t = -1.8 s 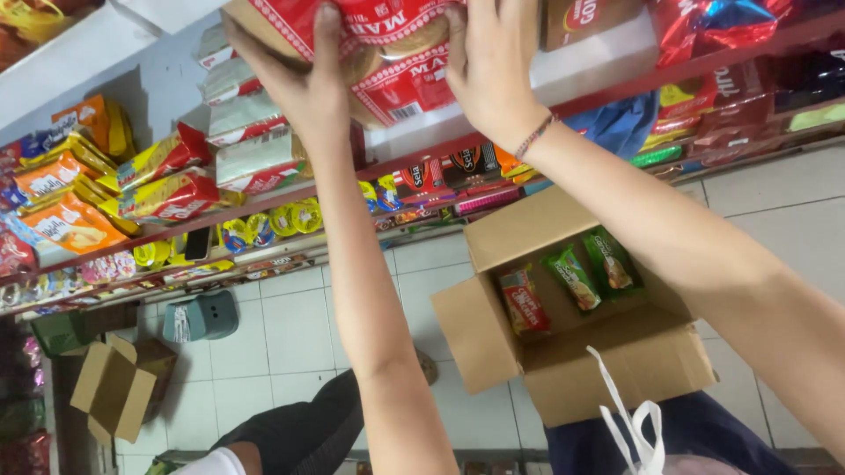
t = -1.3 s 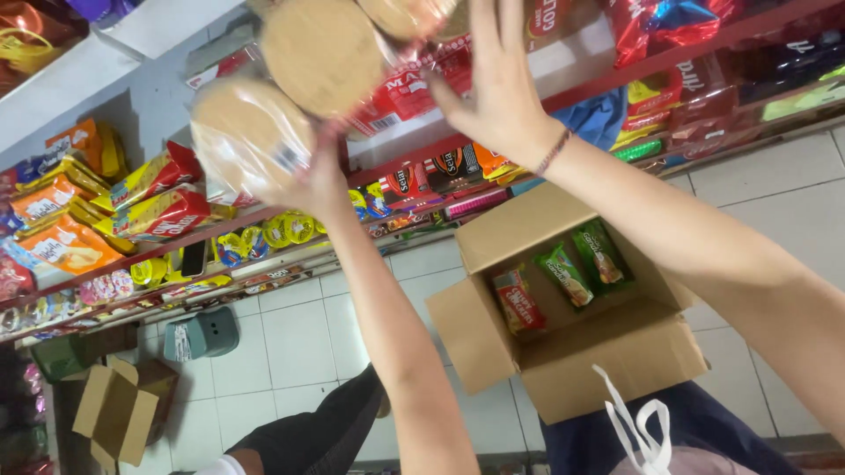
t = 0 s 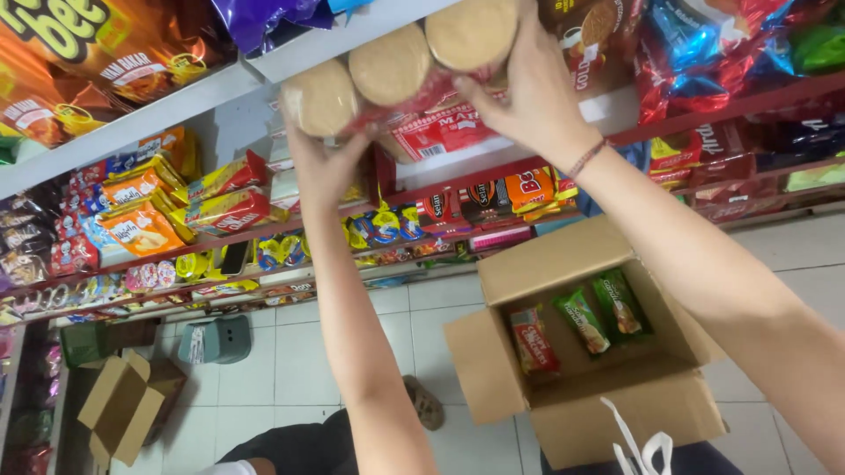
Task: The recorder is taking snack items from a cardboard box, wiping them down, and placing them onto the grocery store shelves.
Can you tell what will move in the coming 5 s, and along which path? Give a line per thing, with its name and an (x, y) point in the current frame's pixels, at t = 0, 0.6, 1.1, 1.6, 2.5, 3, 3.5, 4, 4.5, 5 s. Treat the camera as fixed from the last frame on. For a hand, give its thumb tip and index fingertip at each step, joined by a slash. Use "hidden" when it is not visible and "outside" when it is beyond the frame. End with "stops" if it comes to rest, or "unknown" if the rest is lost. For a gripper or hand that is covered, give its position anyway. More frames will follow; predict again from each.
red-labelled Marie biscuit multipack: (393, 73) (399, 65) hidden hidden (421, 56) stops
green Sari Gandum biscuit pack: (582, 321) (582, 321) (582, 321) (582, 321) (582, 321) (579, 322) (576, 324) outside outside outside
left hand: (372, 129)/(306, 82) (374, 82)/(305, 58) (362, 96)/(307, 71) (459, 232)/(426, 236) unknown
right hand: (464, 89)/(507, 6) (475, 59)/(492, 13) unknown

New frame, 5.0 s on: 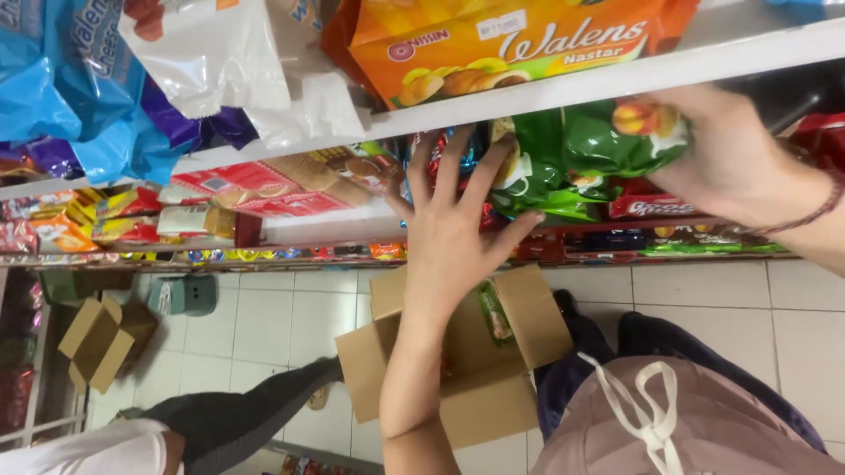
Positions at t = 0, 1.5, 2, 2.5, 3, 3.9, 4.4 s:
green Sari Gandum biscuit pack: (623, 136) (643, 138) (654, 139) (649, 139) (659, 131) (558, 177) (479, 258)
left hand: (538, 214)/(505, 146) (503, 209)/(492, 124) (522, 216)/(519, 136) (617, 171)/(652, 133) (624, 169)/(648, 132) (483, 310)/(481, 264) (444, 349)/(440, 360)
right hand: (636, 98)/(606, 88) (644, 111)/(620, 103) (636, 119)/(637, 112) (670, 196)/(636, 90) (670, 182)/(713, 38) (545, 212)/(634, 76) (534, 214)/(537, 113)

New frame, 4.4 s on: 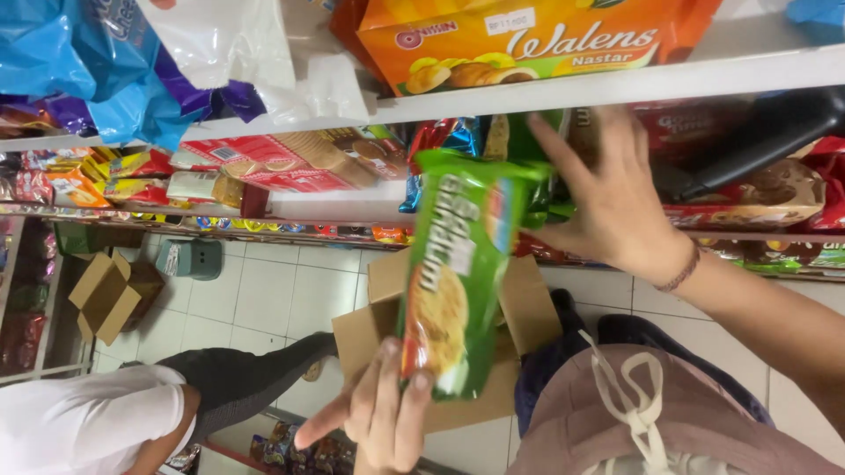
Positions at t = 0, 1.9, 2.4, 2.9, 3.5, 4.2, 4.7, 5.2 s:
green Sari Gandum biscuit pack: (458, 270) hidden hidden (507, 227) (404, 89) (441, 80) stops
right hand: (529, 220)/(540, 117) (485, 304)/(498, 194) (483, 274)/(490, 203) (459, 277)/(505, 165) (560, 218)/(581, 129) (586, 234)/(583, 190) unknown

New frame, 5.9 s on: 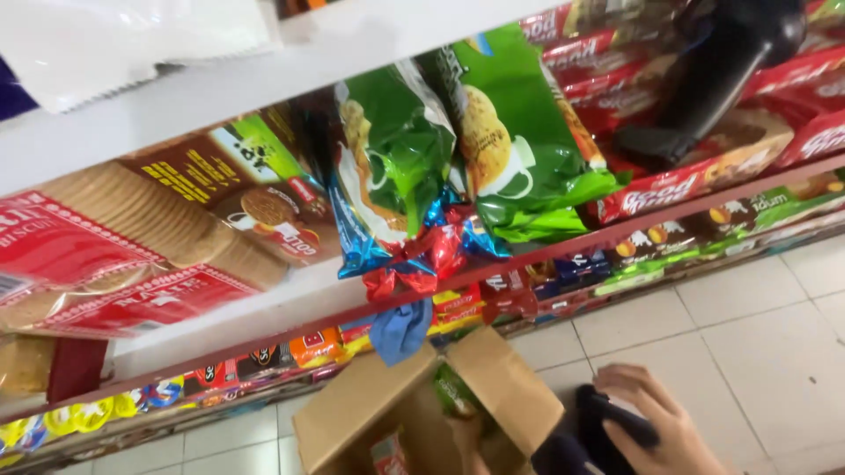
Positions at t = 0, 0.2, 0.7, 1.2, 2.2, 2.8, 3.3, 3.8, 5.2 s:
green Sari Gandum biscuit pack: (458, 395) (454, 385) (436, 442) (495, 313) (486, 273) (471, 233) (457, 209) (436, 199) (425, 212)
left hand: (482, 386)/(465, 391) (467, 398)/(457, 413) outside/(402, 459) outside/(442, 399) (602, 391)/(480, 325) (542, 292)/(448, 259) (587, 294)/(446, 209) (499, 271)/(439, 207) (364, 257)/(355, 214)
right hand: (609, 417)/(602, 385) (605, 424)/(593, 392) (604, 288)/(613, 244) (579, 237)/(537, 170) (556, 238)/(550, 157) (536, 187)/(521, 176) (511, 242)/(538, 106) (516, 259)/(509, 126) (471, 245)/(474, 196)

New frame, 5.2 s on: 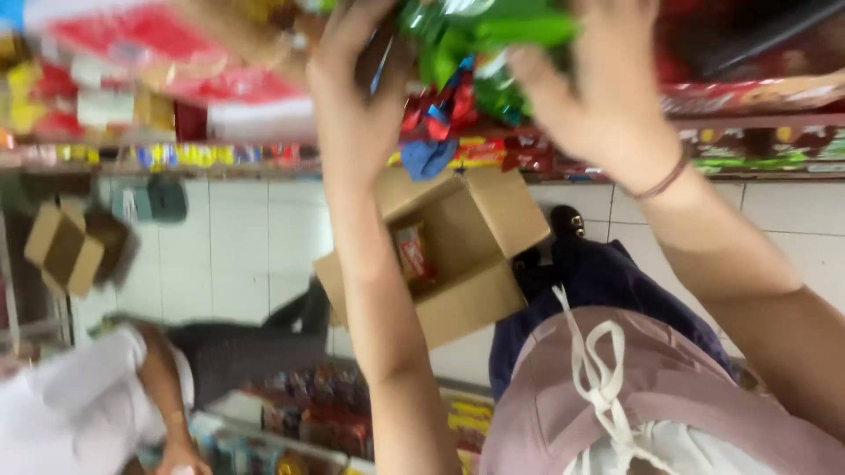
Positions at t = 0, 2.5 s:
green Sari Gandum biscuit pack: (488, 20) outside
red and yellow biscuit packs: (413, 253) (479, 266)
left hand: (400, 51)/outside (476, 280)/(450, 268)
right hand: (511, 60)/outside (676, 299)/(665, 277)

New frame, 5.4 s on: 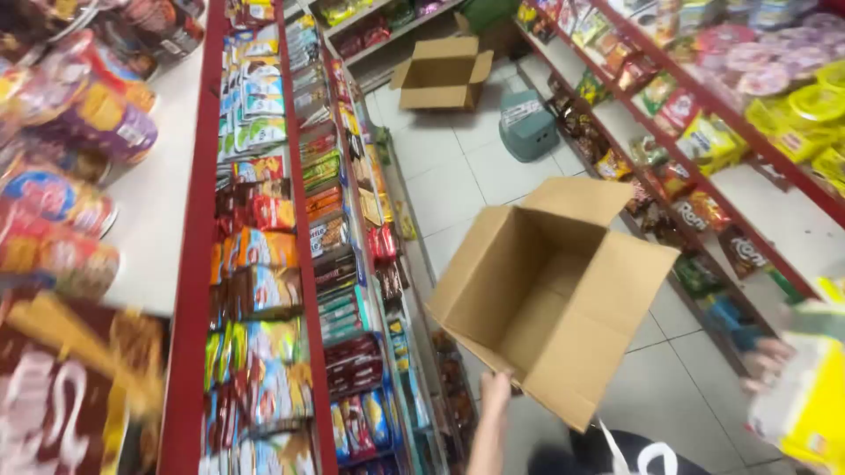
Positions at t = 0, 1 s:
red and yellow biscuit packs: (805, 389) (717, 61)
open cardboard box: (541, 293) (465, 98)
left hand: (510, 367)/(512, 367) (458, 171)/(464, 174)
right hand: outside/(816, 286) (705, 43)/(690, 50)

